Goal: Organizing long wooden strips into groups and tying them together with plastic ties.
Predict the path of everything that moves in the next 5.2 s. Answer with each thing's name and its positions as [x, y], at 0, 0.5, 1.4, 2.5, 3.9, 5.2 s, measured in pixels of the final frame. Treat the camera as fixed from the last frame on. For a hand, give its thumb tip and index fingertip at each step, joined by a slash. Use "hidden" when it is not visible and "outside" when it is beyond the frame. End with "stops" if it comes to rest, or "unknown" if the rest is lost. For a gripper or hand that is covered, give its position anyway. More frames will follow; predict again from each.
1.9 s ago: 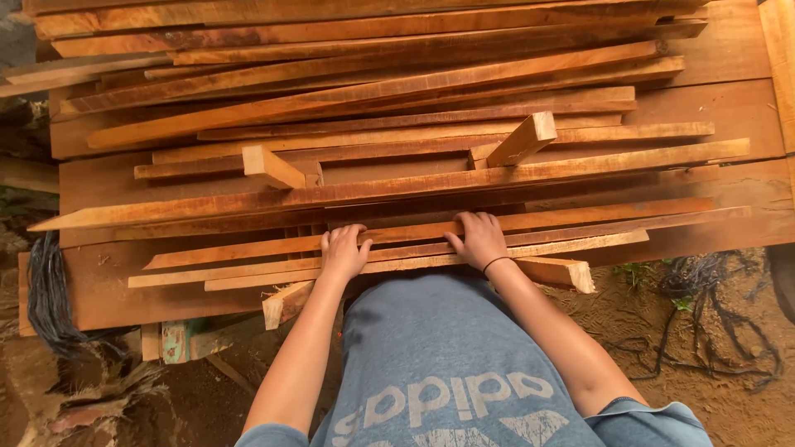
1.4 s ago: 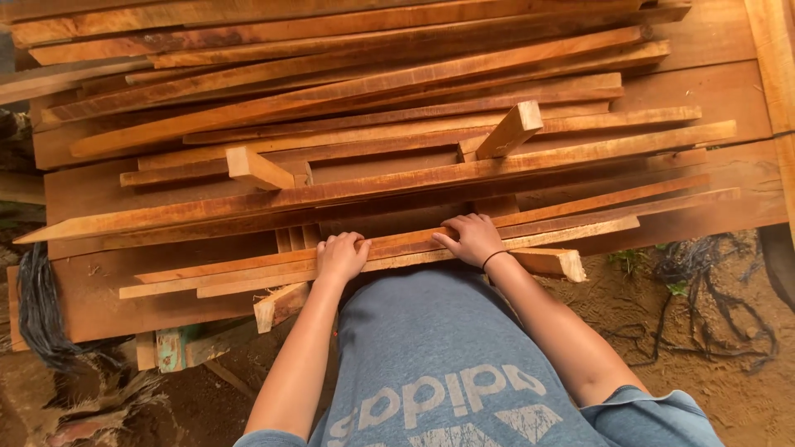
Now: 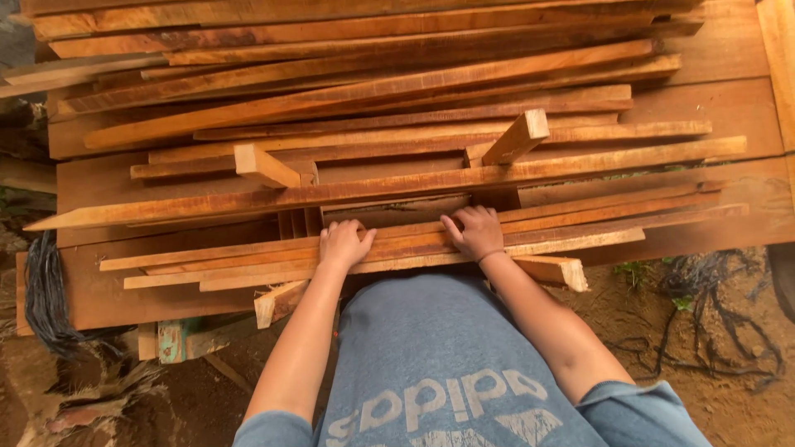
long pointed wooden strip: [400, 185] [400, 185] [400, 185] [400, 185] [394, 185] [406, 258]
left hand: [373, 232]/[361, 232] [377, 235]/[360, 219] [376, 232]/[359, 223] [376, 234]/[352, 216] [370, 211]/[363, 192] [363, 273]/[363, 259]
right hand: [442, 221]/[455, 219] [438, 226]/[455, 206] [444, 225]/[452, 210] [430, 222]/[457, 214] [428, 196]/[431, 174] [456, 262]/[454, 248]

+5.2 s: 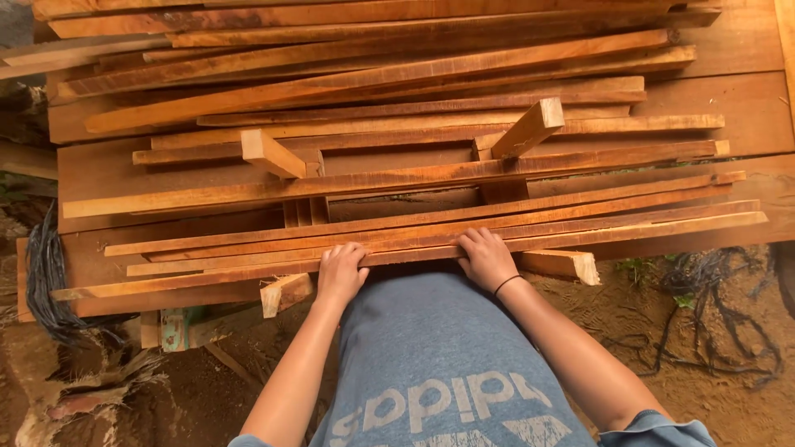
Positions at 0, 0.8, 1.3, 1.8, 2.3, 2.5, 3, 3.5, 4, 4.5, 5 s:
long reddish wooden strip: [397, 179] [397, 179] [397, 179] [397, 179] [397, 179] [399, 179] [408, 240] [412, 257] stops
left hand: [366, 270]/[366, 255] [373, 280]/[374, 266] [372, 261]/[367, 242] [370, 271]/[372, 256] [374, 217]/[362, 200] [370, 199]/[354, 166] [371, 268]/[369, 235] [370, 276]/[377, 254] [366, 281]/[365, 253] stops
right hand: [461, 260]/[459, 246] [456, 265]/[455, 259] [452, 258]/[454, 238] [455, 262]/[448, 245] [437, 211]/[446, 186] [433, 190]/[444, 156] [449, 254]/[447, 228] [461, 263]/[454, 245] [458, 270]/[458, 240] [462, 270]/[463, 243] [464, 267]/[458, 248]

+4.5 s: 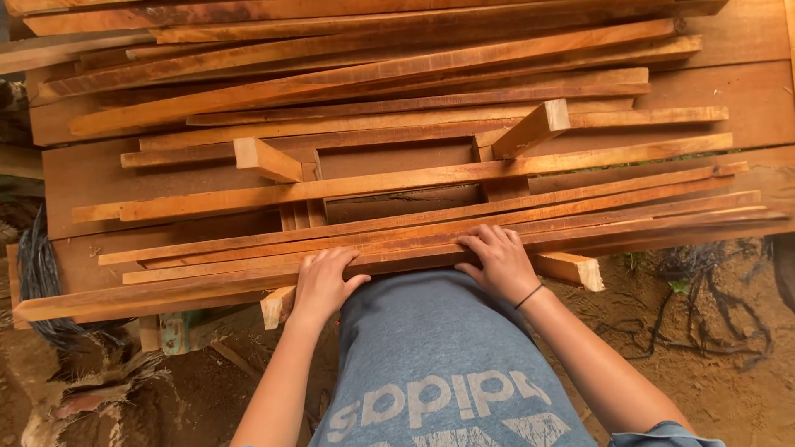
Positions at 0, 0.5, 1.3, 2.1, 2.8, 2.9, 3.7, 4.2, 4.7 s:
long reddish wooden strip: [407, 258] [410, 256] [410, 258] [407, 242] stops
pale wooden strip: [416, 179] [416, 179] [416, 179] [416, 179] [408, 191] [403, 226] [410, 258] stops
left hand: [364, 278]/[358, 253] [360, 277]/[363, 256] [368, 278]/[370, 259] [389, 256]/[371, 239] [362, 209]/[356, 191] [365, 242]/[361, 216] [368, 279]/[369, 259] [375, 279]/[369, 253] [382, 282]/[380, 256]
right hand: [461, 268]/[462, 242] [463, 265]/[457, 246] [455, 267]/[453, 248] [437, 253]/[444, 228] [437, 201]/[435, 181] [446, 232]/[443, 206] [456, 262]/[452, 248] [439, 270]/[443, 244] [455, 274]/[448, 243]

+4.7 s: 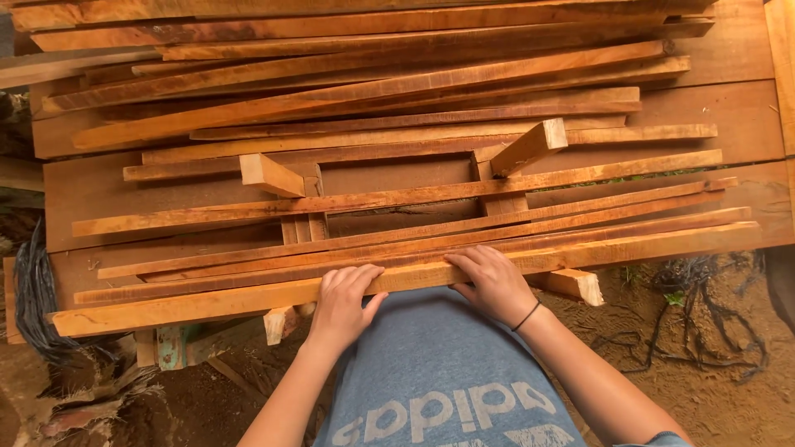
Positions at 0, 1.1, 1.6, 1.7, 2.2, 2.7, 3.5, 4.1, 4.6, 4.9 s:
pale wooden strip: [410, 277] [415, 267] [414, 237] [416, 237] [414, 235] [411, 240] stops
long knotted wooden strip: [400, 196] [400, 196] [400, 196] [400, 196] [400, 196] [400, 196] [408, 188] [407, 218] [409, 217] [402, 222]
left hand: [384, 295]/[381, 269] [385, 281]/[377, 262] [377, 251]/[377, 234] [377, 252]/[376, 235] [376, 241]/[374, 238] [385, 222]/[364, 203] [382, 224]/[374, 232] [382, 215]/[365, 209] [378, 217]/[366, 225] [375, 218]/[359, 224]
right hand: [456, 287]/[449, 257] [445, 279]/[446, 257] [430, 242]/[430, 227] [430, 244]/[428, 229] [421, 255]/[428, 224] [421, 206]/[434, 177] [422, 211]/[429, 199] [413, 212]/[433, 208] [417, 215]/[426, 203] [414, 221]/[428, 208]

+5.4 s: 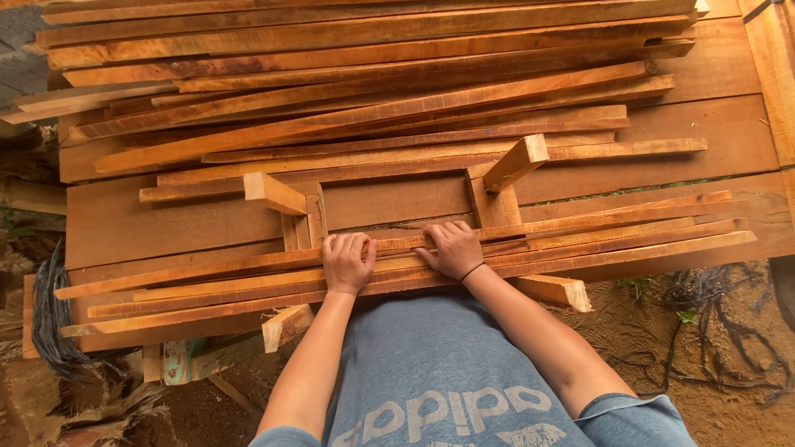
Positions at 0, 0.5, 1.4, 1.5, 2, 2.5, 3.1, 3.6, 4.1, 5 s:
long pointed wooden strip: [410, 283] [410, 283] [410, 283] [410, 283] [410, 283] [378, 277] [376, 241] [385, 241] [399, 246] [363, 251]
long reddish wooden strip: [410, 274] [410, 274] [410, 274] [410, 274] [410, 274] [375, 266] [371, 228] [380, 225] [395, 228] hidden
pale wooden strip: [412, 263] [412, 263] [412, 263] [412, 263] [412, 263] [382, 256] [381, 221] [389, 222] [400, 226] hidden
long knotted wooden strip: [400, 245] [400, 244] [400, 249] [398, 250] [394, 249] [377, 248] [374, 215] [383, 213] [396, 216] [346, 221]
left hand: [376, 242]/[369, 241] [375, 244]/[372, 236] [380, 241]/[372, 238] [378, 242]/[373, 249] [381, 254]/[373, 247] [360, 276]/[372, 278] [361, 251]/[376, 250] [380, 252]/[402, 257] [375, 203]/[370, 212] [154, 283]/[157, 277]
right hand: [418, 249]/[426, 231] [418, 246]/[422, 228] [418, 252]/[423, 240] [418, 253]/[423, 239] [419, 298]/[409, 234] [428, 283]/[409, 232] [425, 245]/[402, 195] [417, 247]/[398, 198] [416, 247]/[395, 198] [150, 303]/[149, 294]

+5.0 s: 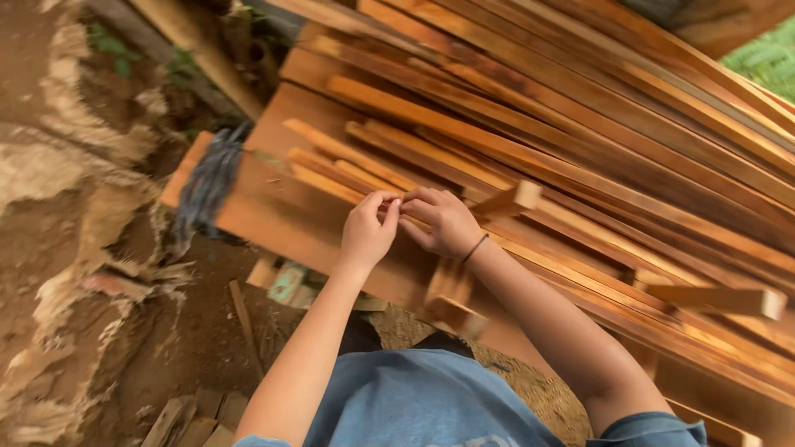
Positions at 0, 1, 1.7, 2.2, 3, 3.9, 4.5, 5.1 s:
dark plastic tie: hidden hidden [241, 181] [259, 193] [429, 179] [461, 273] [457, 259] [421, 209]
left hand: [400, 205]/[401, 201] [194, 190]/[184, 182] [252, 221]/[252, 220] [232, 172]/[235, 179] [321, 218]/[343, 225] [380, 225]/[402, 220] [422, 273]/[421, 281] [399, 245]/[394, 249]
right hand: [400, 222]/[402, 213] [238, 199]/[242, 192] [238, 189]/[257, 181] [262, 203]/[263, 209] [429, 182]/[430, 178] [438, 203]/[444, 209] [440, 206]/[450, 207] [431, 188]/[427, 206]

